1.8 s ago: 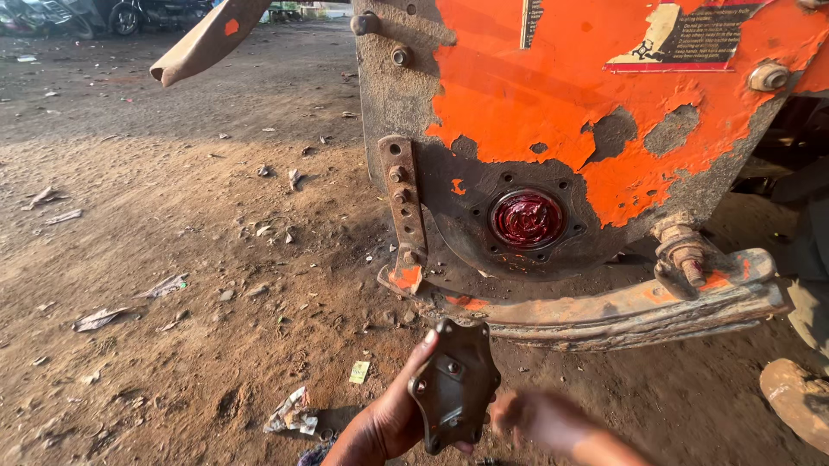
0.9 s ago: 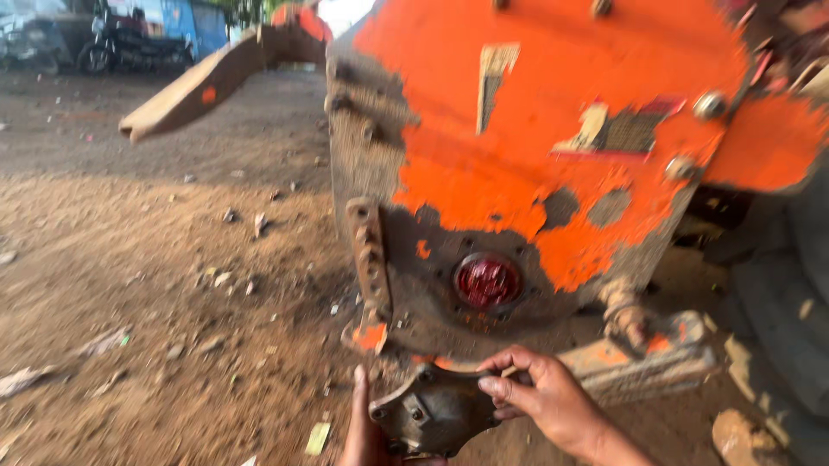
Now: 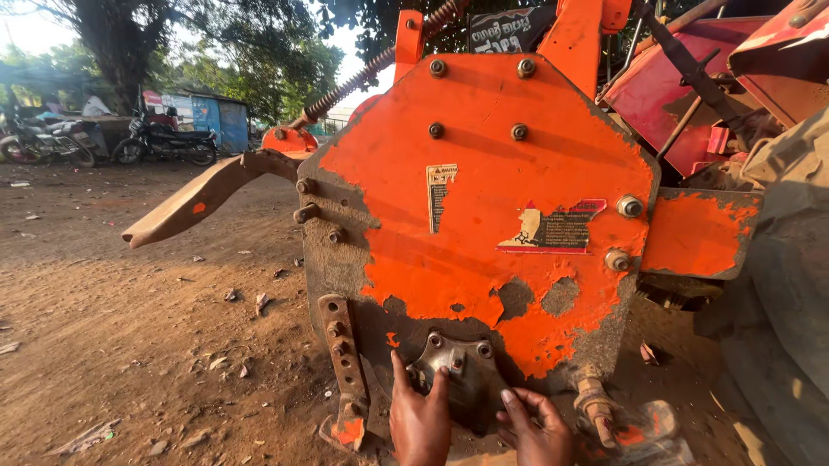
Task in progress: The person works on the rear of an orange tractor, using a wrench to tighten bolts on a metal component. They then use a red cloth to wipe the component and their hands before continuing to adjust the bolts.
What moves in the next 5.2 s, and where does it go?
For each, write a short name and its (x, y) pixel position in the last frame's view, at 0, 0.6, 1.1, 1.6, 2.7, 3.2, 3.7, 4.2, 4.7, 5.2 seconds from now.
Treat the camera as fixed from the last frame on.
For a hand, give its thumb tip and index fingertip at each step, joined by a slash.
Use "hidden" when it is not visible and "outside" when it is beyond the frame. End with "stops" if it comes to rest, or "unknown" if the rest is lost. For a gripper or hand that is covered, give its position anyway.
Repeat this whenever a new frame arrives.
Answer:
star-shaped metal bearing cover: (459, 379) (461, 377) (458, 373) (455, 371) (464, 365) (466, 365) (468, 363) (470, 362) (470, 353) (466, 362)
dark steel bolt: hidden hidden hidden hidden hidden outside outside outside (536, 377) (508, 359)
left hand: (443, 372)/(388, 359) (448, 360)/(396, 350) (484, 382)/(411, 351) (483, 379)/(412, 353) (491, 381)/(424, 352) unknown
right hand: (509, 398)/(513, 396) (509, 394)/(515, 391) (507, 387)/(513, 384) (511, 385)/(515, 383) outside outside outside outside (528, 384)/(532, 366) (510, 381)/(516, 359)

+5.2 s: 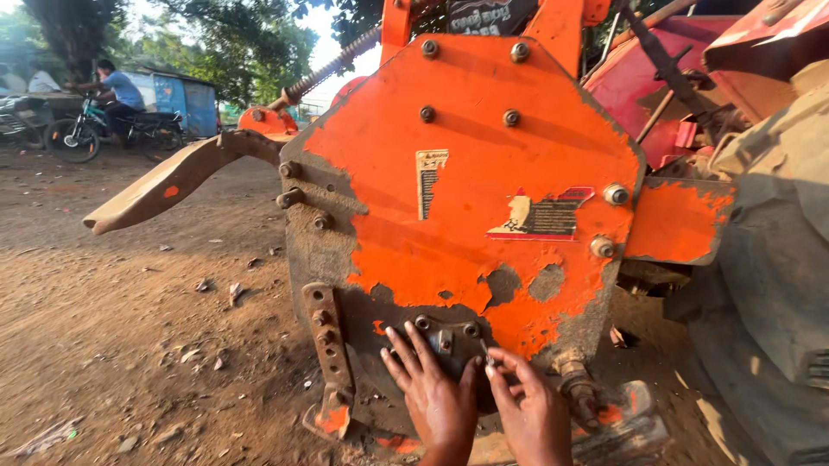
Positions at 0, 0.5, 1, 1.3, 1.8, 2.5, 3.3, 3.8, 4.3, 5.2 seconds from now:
dark steel bolt: (487, 352) (484, 353) (465, 335) (472, 338) (470, 338) (468, 341) hidden hidden hidden hidden
left hand: (474, 361)/(401, 323) (477, 359)/(406, 326) (470, 355)/(404, 322) (473, 361)/(407, 326) (474, 362)/(406, 326) (471, 363)/(402, 330) (470, 394)/(403, 341) stops
right hand: (489, 373)/(495, 352) (476, 361)/(484, 341) (469, 352)/(473, 332) (468, 355)/(478, 339) (468, 357)/(472, 338) (466, 354)/(481, 340) (462, 357)/(489, 361) (460, 341)/(481, 364) (458, 339)/(481, 355) (458, 339)/(481, 369)

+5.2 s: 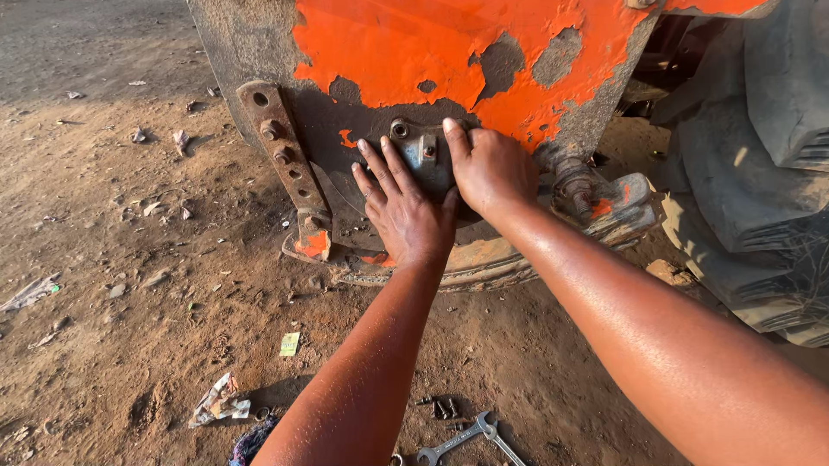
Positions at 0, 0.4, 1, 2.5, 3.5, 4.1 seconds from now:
star-shaped metal bearing cover: (426, 162) (427, 164) (434, 170) (443, 162) (434, 160) (434, 160)
dark steel bolt: hidden hidden hidden hidden (458, 274) (412, 215)
left hand: (460, 191)/(376, 142) (461, 194)/(377, 145) (462, 202)/(386, 151) (426, 196)/(394, 126) (435, 217)/(438, 227) (407, 214)/(416, 221)
right hand: (443, 125)/(469, 160) (445, 124)/(467, 157) (477, 388)/(493, 395) unknown

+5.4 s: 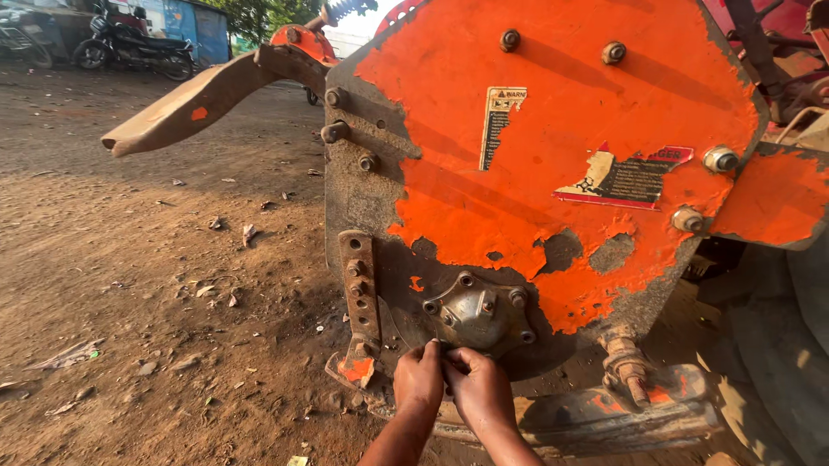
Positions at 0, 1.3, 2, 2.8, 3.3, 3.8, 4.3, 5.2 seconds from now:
left hand: (433, 341)/(435, 355) (446, 348)/(447, 363) (457, 356)/(458, 374) (447, 352)/(461, 372) (446, 353)/(460, 373) (453, 354)/(458, 371) (454, 356)/(453, 372) (458, 354)/(460, 368)
right hand: (444, 362)/(443, 367) (453, 357)/(466, 357) (461, 336)/(483, 282) (461, 347)/(484, 281) (465, 347)/(485, 277) (464, 347)/(485, 276) (465, 348)/(486, 276) (466, 346)/(494, 281)

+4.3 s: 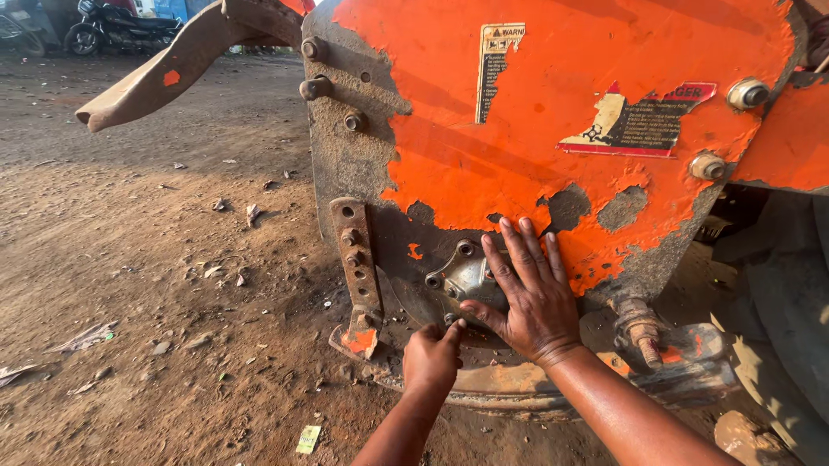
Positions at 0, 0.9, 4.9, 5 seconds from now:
star-shaped metal bearing cover: (475, 283) (479, 289) hidden (477, 301)
right hand: (464, 306)/(484, 233) (466, 305)/(493, 239) outside outside

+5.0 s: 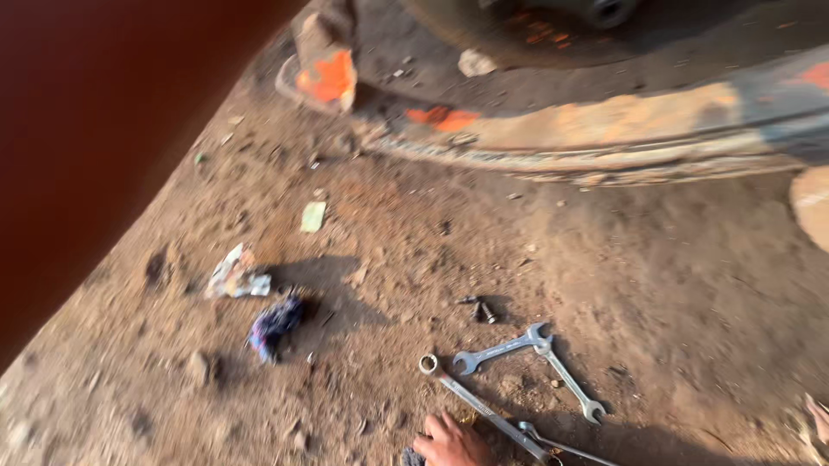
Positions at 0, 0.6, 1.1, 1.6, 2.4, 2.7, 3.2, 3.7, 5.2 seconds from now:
red cloth: (413, 457) (503, 243) (491, 196) (485, 220) (413, 229) (455, 242) (420, 233) (467, 280) (542, 207)
dark steel bolt: hidden hidden hidden hidden (462, 255) (476, 253) (464, 251) (491, 243) (466, 278)
left hand: (511, 50)/outside (529, 208)/(503, 152) (505, 235)/(475, 187) (479, 242)/(484, 220) (413, 239)/(409, 234) (458, 276)/(441, 265) (430, 242)/(435, 257) (449, 251)/(469, 267) (452, 286)/(454, 274)
right hand: (429, 434)/(426, 423) (515, 227)/(506, 230) (505, 188)/(489, 199) (521, 195)/(496, 222) (485, 242)/(477, 234) (474, 250)/(462, 261) (485, 256)/(475, 232) (479, 251)/(469, 207) (501, 206)/(499, 196)

